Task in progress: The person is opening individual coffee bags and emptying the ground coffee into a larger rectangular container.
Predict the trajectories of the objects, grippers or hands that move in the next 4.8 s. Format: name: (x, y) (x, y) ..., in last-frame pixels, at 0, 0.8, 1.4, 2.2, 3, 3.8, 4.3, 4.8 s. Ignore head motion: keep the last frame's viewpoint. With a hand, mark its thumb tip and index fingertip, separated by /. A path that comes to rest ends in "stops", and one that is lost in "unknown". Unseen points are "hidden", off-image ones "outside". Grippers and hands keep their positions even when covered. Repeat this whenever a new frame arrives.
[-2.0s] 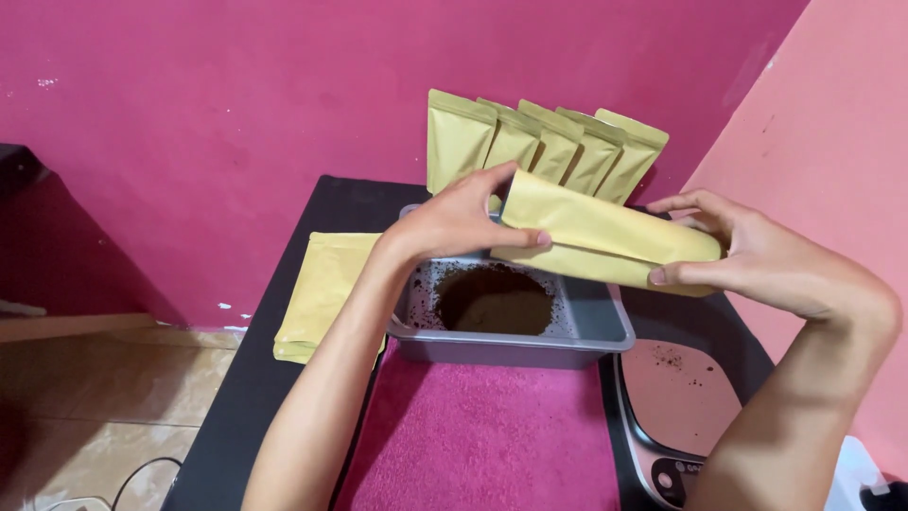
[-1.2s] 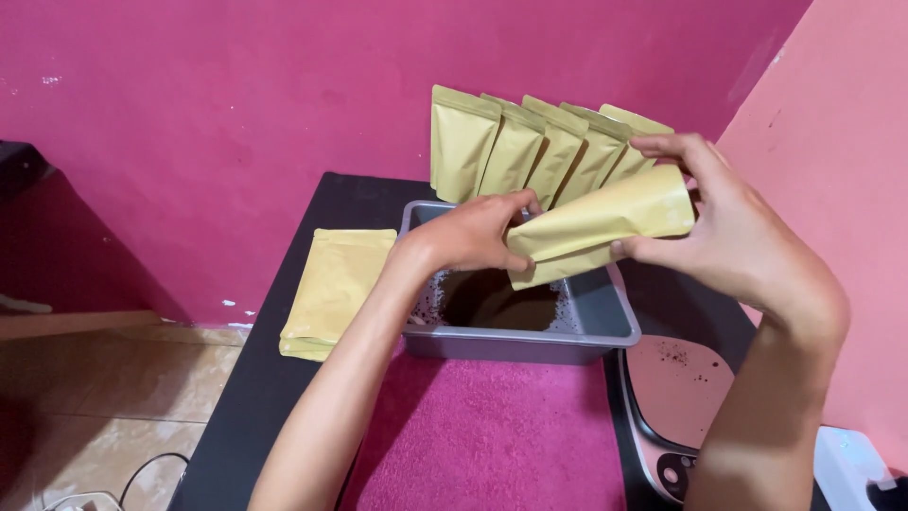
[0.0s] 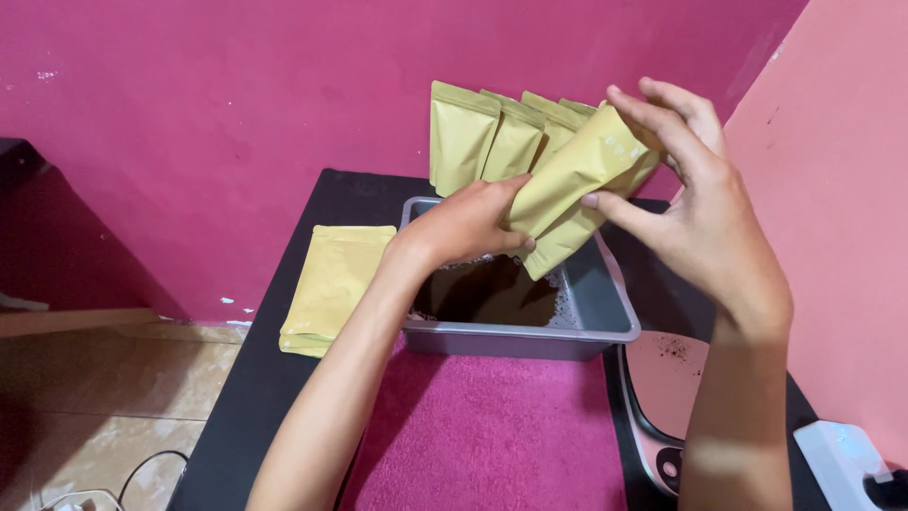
yellow paper coffee pouch: (582, 185) (527, 211) (544, 197) (553, 200) (544, 199) (547, 193) (548, 192) (532, 188)
left hand: (527, 248)/(537, 206) (572, 240)/(547, 111) (574, 228)/(545, 112) (594, 227)/(548, 102) (586, 222)/(536, 96) (592, 211)/(532, 82) (593, 210)/(533, 78) (583, 183)/(524, 72)
right hand: (591, 199)/(610, 97) (572, 207)/(545, 139) (573, 209)/(632, 74) (512, 180)/(595, 67) (514, 246)/(556, 129) (517, 220)/(595, 106) (519, 204)/(609, 74) (530, 270)/(562, 117)

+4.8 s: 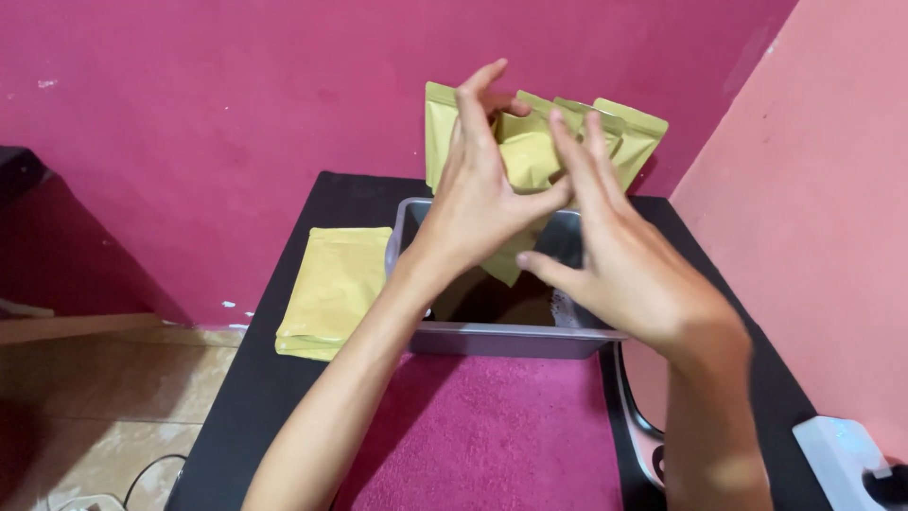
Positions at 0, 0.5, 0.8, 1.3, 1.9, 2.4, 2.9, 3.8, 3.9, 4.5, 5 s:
yellow paper coffee pouch: (524, 185) (523, 183) (512, 177) (534, 179) (527, 195) (531, 181) (536, 185) (539, 168) (537, 167) (554, 193) (555, 207)
left hand: (574, 178)/(512, 69) (578, 190)/(490, 71) (559, 193)/(499, 99) (558, 219)/(532, 113) (555, 219)/(534, 112) (573, 204)/(521, 87) (576, 212)/(521, 87) (587, 204)/(530, 77) (587, 200)/(524, 81) (551, 163)/(546, 134) (556, 167)/(555, 155)
right hand: (523, 266)/(551, 112) (550, 202)/(541, 120) (533, 234)/(533, 89) (530, 192)/(575, 77) (510, 209)/(556, 87) (511, 191)/(578, 77) (521, 203)/(583, 82) (539, 200)/(540, 140) (538, 209)/(537, 133) (569, 181)/(570, 129) (571, 183)/(575, 159)

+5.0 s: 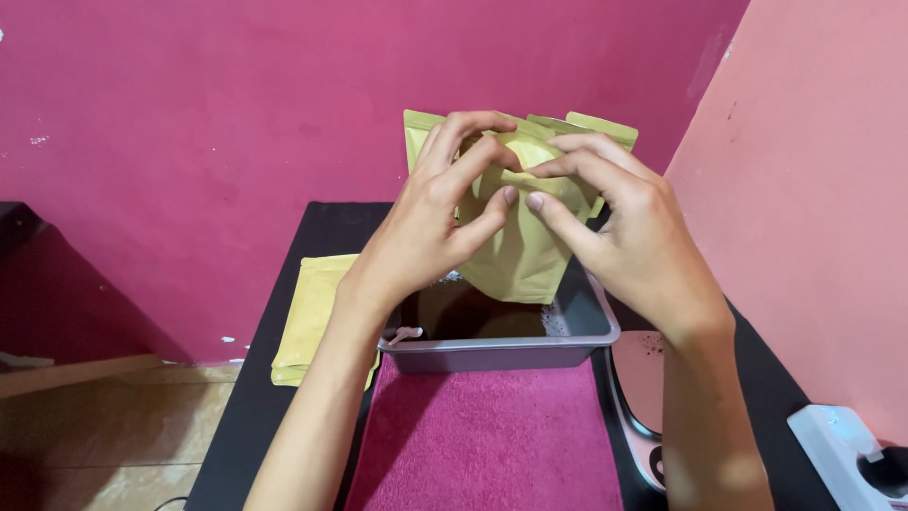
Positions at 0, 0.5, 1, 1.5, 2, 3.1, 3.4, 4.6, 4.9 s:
yellow paper coffee pouch: (519, 224) (524, 227) (553, 211) (571, 204) (565, 334) (538, 352) (548, 349) (532, 323) (538, 337)
left hand: (515, 188)/(514, 176) (519, 188)/(502, 161) (509, 199)/(504, 186) (468, 188)/(455, 198) (511, 224)/(493, 244) (554, 261)/(546, 269) (561, 267)/(500, 257) (529, 257)/(464, 253) (527, 252)/(484, 260)
right hand: (533, 201)/(536, 178) (540, 190)/(544, 178) (609, 172)/(616, 160) (647, 167)/(636, 154) (617, 256)/(612, 280) (537, 235)/(560, 274) (550, 240)/(522, 248) (546, 253)/(536, 263) (535, 259)/(518, 251)

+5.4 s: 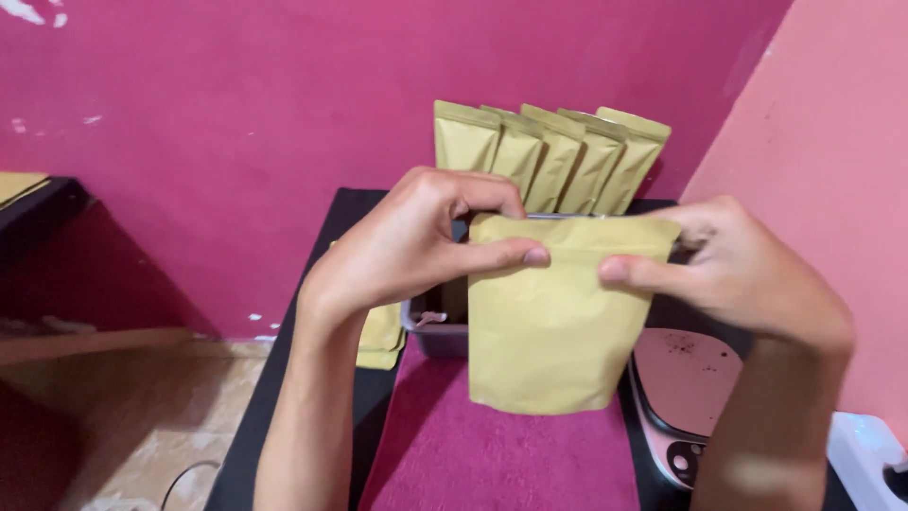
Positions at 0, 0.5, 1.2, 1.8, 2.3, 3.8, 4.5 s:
yellow paper coffee pouch: (558, 312) (399, 389) (334, 299) (366, 283) (370, 265) stops
left hand: (550, 259)/(513, 261) (389, 328)/(375, 329) (353, 220)/(356, 228) (391, 282)/(374, 251) (380, 254)/(374, 228) (375, 266)/(382, 264) (424, 189)/(434, 183)
right hand: (592, 269)/(582, 264) (571, 329)/(532, 276) (580, 266)/(555, 240) (560, 243)/(540, 225) (541, 151)/(536, 145) (664, 136)/(659, 142) (703, 80)/(717, 117)

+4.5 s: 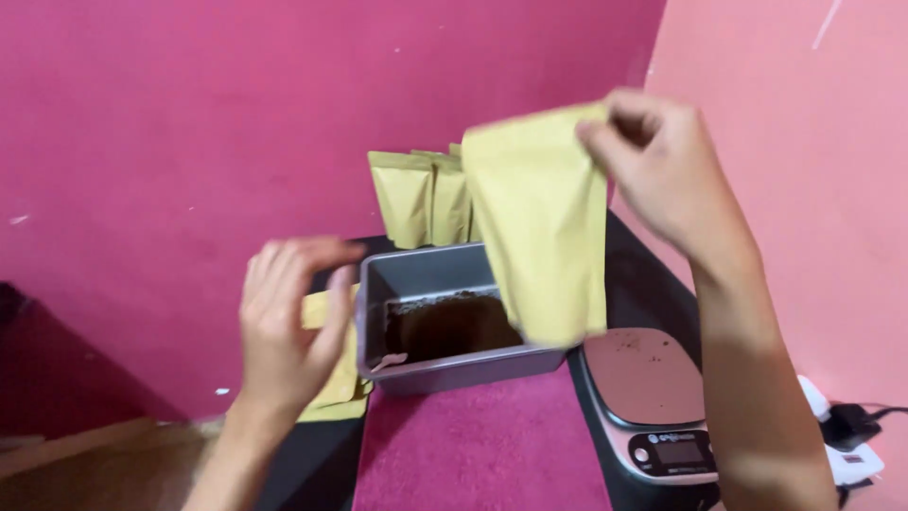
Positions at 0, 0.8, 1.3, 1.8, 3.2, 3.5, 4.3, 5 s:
yellow paper coffee pouch: (543, 224) (457, 406) (436, 416) (442, 415) (447, 418) (451, 418) (456, 417) (483, 405)
left hand: (345, 270)/(355, 261) (426, 357)/(423, 364) (425, 356)/(434, 349) (432, 344)/(445, 343) (421, 351)/(454, 349) (422, 355)/(457, 341) (437, 357)/(459, 362) (471, 363)/(485, 361)
right hand: (582, 131)/(600, 162) (517, 356)/(545, 377) (473, 349)/(516, 366) (467, 345)/(499, 363) (469, 344)/(500, 362) (484, 342)/(506, 354) (509, 355)/(519, 353) (517, 343)/(525, 346)

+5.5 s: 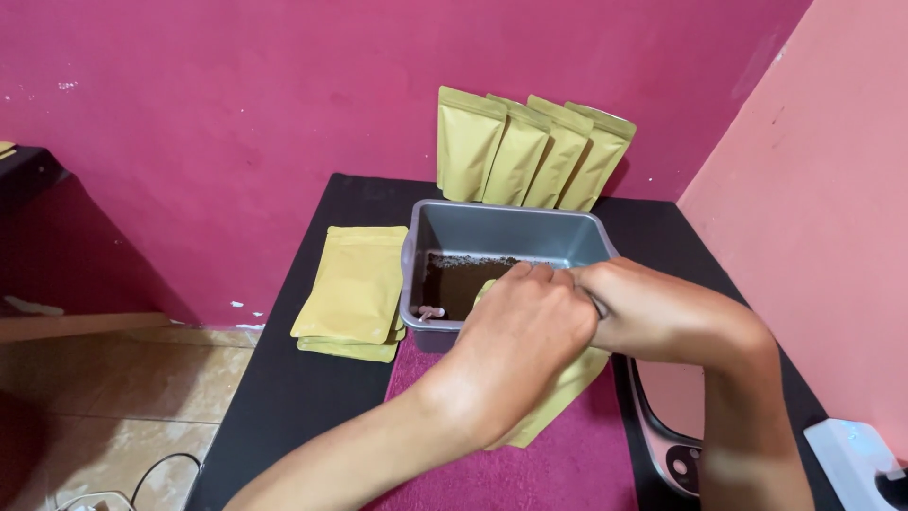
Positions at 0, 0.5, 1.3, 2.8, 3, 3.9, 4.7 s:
yellow paper coffee pouch: (556, 383) (551, 375) (548, 379) (584, 365) (576, 326) (594, 240) (571, 250)
left hand: (540, 322)/(556, 332) (525, 311)/(551, 295) (544, 348)/(550, 337) (630, 352)/(626, 284) (598, 296)/(587, 272) (545, 207)/(532, 159) (531, 284)/(528, 244)
right hand: (590, 320)/(597, 325) (584, 310)/(570, 322) (579, 305)/(596, 321) (631, 264)/(652, 248) (639, 241)/(628, 196) (607, 279)/(619, 234) (622, 259)/(593, 222)

